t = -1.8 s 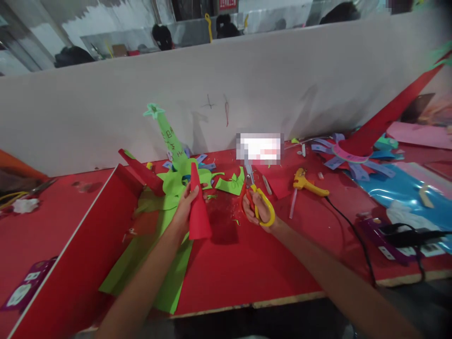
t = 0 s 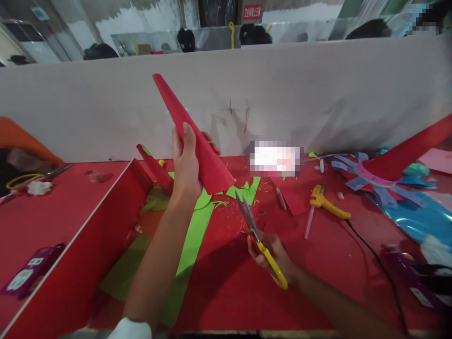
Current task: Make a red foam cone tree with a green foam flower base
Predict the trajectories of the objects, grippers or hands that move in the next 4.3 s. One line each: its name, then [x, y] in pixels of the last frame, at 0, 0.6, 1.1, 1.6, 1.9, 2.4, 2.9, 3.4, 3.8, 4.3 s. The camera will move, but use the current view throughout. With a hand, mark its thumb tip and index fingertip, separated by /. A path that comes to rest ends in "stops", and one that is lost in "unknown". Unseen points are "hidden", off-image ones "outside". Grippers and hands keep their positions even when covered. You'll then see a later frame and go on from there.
red foam cone: [196, 141] [200, 136] [205, 132] [196, 129] [203, 127] [205, 128] [203, 127] [200, 126] [204, 125] [205, 125]
left hand: [189, 118]/[193, 122] [201, 120]/[202, 125] [212, 127]/[210, 125] [214, 129]/[203, 117] [223, 133]/[208, 122] [228, 137]/[212, 120] [228, 135]/[212, 120] [221, 132]/[204, 121] [229, 135]/[211, 123] [232, 139]/[212, 122]
right hand: [254, 255]/[251, 251] [244, 255]/[254, 252] [242, 248]/[256, 250] [257, 254]/[251, 249] [258, 252]/[252, 247] [252, 251]/[251, 248] [254, 250]/[252, 249] [256, 251]/[251, 248] [254, 250]/[253, 249] [243, 248]/[253, 249]

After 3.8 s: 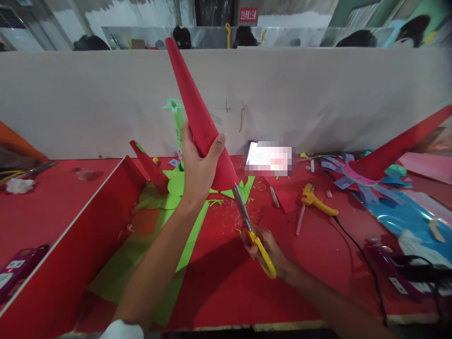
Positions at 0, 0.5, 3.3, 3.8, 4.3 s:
left hand: [226, 132]/[208, 120] [229, 137]/[209, 120] [225, 132]/[208, 115] [233, 137]/[212, 117] [228, 132]/[210, 107]
right hand: [249, 246]/[247, 246] [238, 245]/[248, 246] [253, 250]/[244, 246] [247, 246]/[247, 244] [244, 242]/[249, 245]

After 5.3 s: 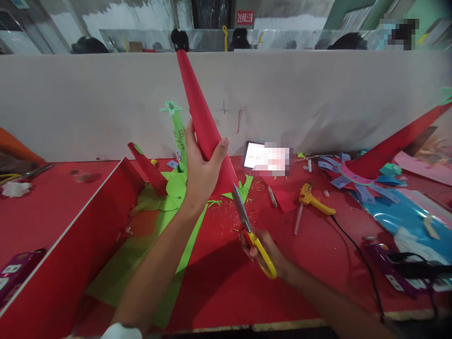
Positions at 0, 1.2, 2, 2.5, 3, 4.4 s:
left hand: [231, 142]/[209, 113] [230, 136]/[215, 128] [229, 137]/[219, 125] [227, 137]/[214, 131] [228, 137]/[214, 131] [231, 135]/[221, 127]

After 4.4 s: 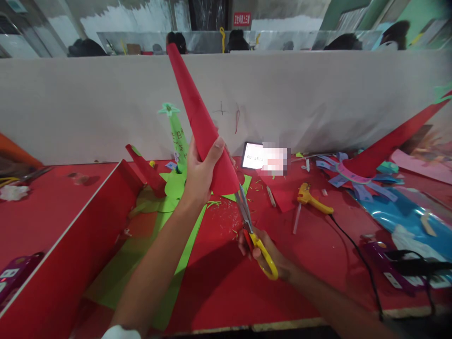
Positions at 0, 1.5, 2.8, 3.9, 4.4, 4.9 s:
red foam cone: [202, 127] [207, 121] [205, 119] [211, 131] [210, 124] [211, 125]
left hand: [227, 136]/[217, 128] [232, 140]/[217, 129] [226, 136]/[212, 123] [222, 138]/[224, 124] [230, 145]/[221, 123] [225, 142]/[222, 124]
right hand: [256, 252]/[242, 245] [256, 250]/[244, 243] [257, 252]/[242, 244] [251, 256]/[241, 245] [245, 240]/[244, 238] [240, 242]/[246, 244]

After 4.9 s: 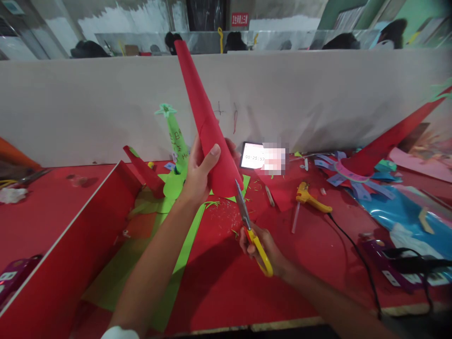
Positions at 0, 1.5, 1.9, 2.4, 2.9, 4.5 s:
red foam cone: [207, 126] [204, 126] [206, 125] [206, 128] [201, 126] [135, 98]
yellow-handled scissors: [251, 231] [250, 230] [251, 230] [250, 230] [250, 231] [214, 245]
left hand: [221, 142]/[219, 125] [225, 143]/[209, 128] [228, 143]/[214, 134] [226, 143]/[215, 135] [219, 140]/[204, 128] [179, 126]/[152, 92]
right hand: [238, 242]/[245, 244] [251, 246]/[240, 242] [252, 245]/[242, 242] [251, 244]/[244, 242] [242, 241]/[244, 241] [222, 250]/[223, 241]

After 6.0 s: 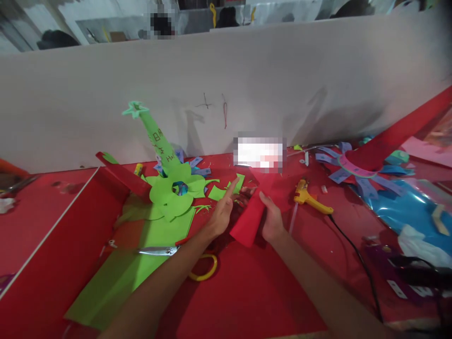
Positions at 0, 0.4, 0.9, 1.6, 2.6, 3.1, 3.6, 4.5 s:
red foam cone: [252, 213] [262, 204] [259, 204] [266, 192] [262, 196] [261, 202] [259, 197] [259, 203]
left hand: [231, 196]/[242, 181] [256, 251]/[243, 248] [251, 229]/[251, 232] [231, 200]/[232, 206] [228, 193]/[228, 191] unknown
right hand: [256, 192]/[251, 194] [272, 185]/[265, 187] [264, 190]/[256, 191] [262, 195]/[264, 185] [258, 201]/[262, 186] [248, 207]/[251, 190] [258, 195]/[259, 185] [246, 206]/[248, 190]

